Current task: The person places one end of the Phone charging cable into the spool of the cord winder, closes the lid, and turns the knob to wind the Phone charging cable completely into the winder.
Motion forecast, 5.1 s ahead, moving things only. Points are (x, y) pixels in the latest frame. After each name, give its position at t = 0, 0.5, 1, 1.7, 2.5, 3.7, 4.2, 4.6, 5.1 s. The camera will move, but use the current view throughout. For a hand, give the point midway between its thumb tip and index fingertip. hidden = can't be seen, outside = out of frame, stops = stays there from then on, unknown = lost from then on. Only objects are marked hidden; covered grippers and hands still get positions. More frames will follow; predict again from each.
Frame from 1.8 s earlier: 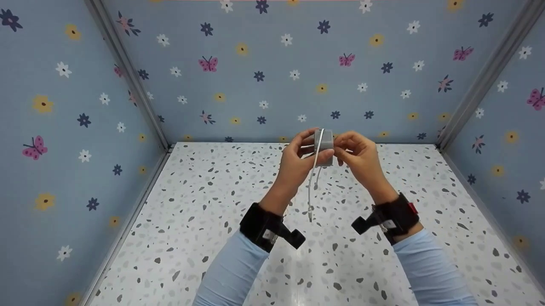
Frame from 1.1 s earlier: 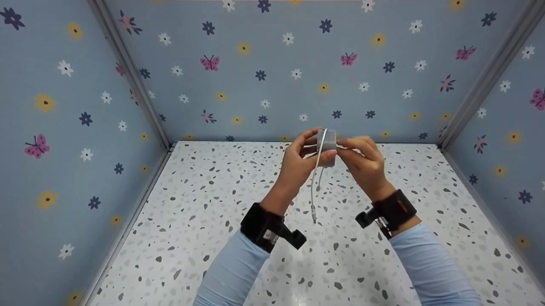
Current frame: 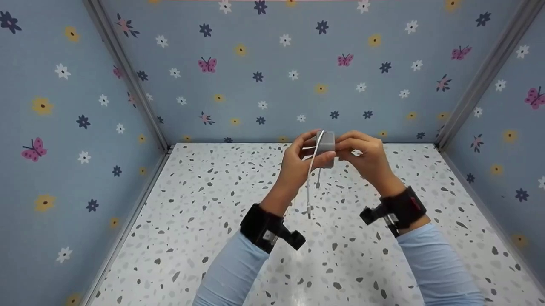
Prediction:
white phone charging cable: (311, 166) (302, 162) (307, 158) (308, 157) (310, 157) (319, 155) stops

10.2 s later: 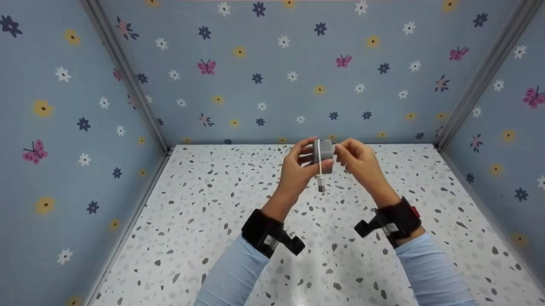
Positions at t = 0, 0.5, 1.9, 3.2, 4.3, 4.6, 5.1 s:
white phone charging cable: (320, 162) (320, 163) (322, 162) (323, 164) (325, 163) (338, 159) (338, 159)

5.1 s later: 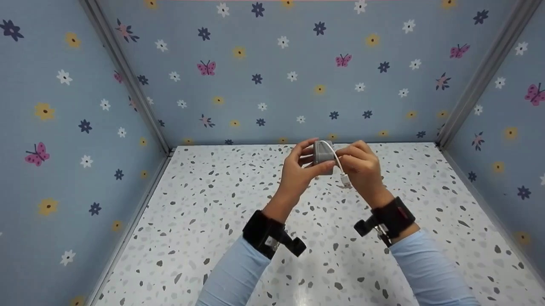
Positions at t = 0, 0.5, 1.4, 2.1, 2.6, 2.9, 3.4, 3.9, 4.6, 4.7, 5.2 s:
right hand: (333, 155) (325, 153) (328, 159) (327, 154) (325, 154) (325, 154) (327, 156) (327, 159) (324, 159) (325, 160) (325, 165)

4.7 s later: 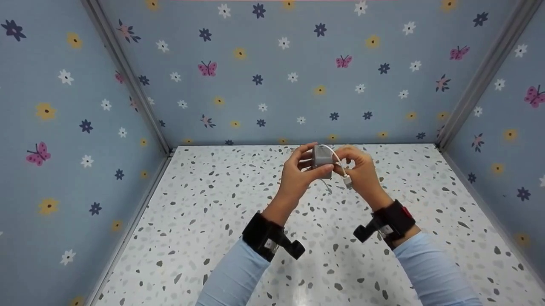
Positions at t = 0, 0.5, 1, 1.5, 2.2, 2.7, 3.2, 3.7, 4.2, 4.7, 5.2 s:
white phone charging cable: (339, 160) (338, 162) (338, 159) (340, 161) (316, 173) (315, 173) (315, 173) (316, 173) (345, 148) stops

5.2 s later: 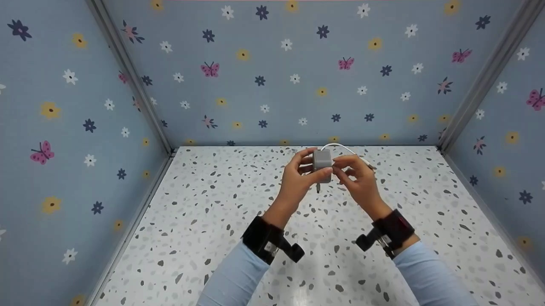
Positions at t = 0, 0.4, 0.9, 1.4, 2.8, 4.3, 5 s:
white phone charging cable: (346, 148) (327, 146) (318, 149) (320, 151) (316, 148) (317, 191) (318, 189)

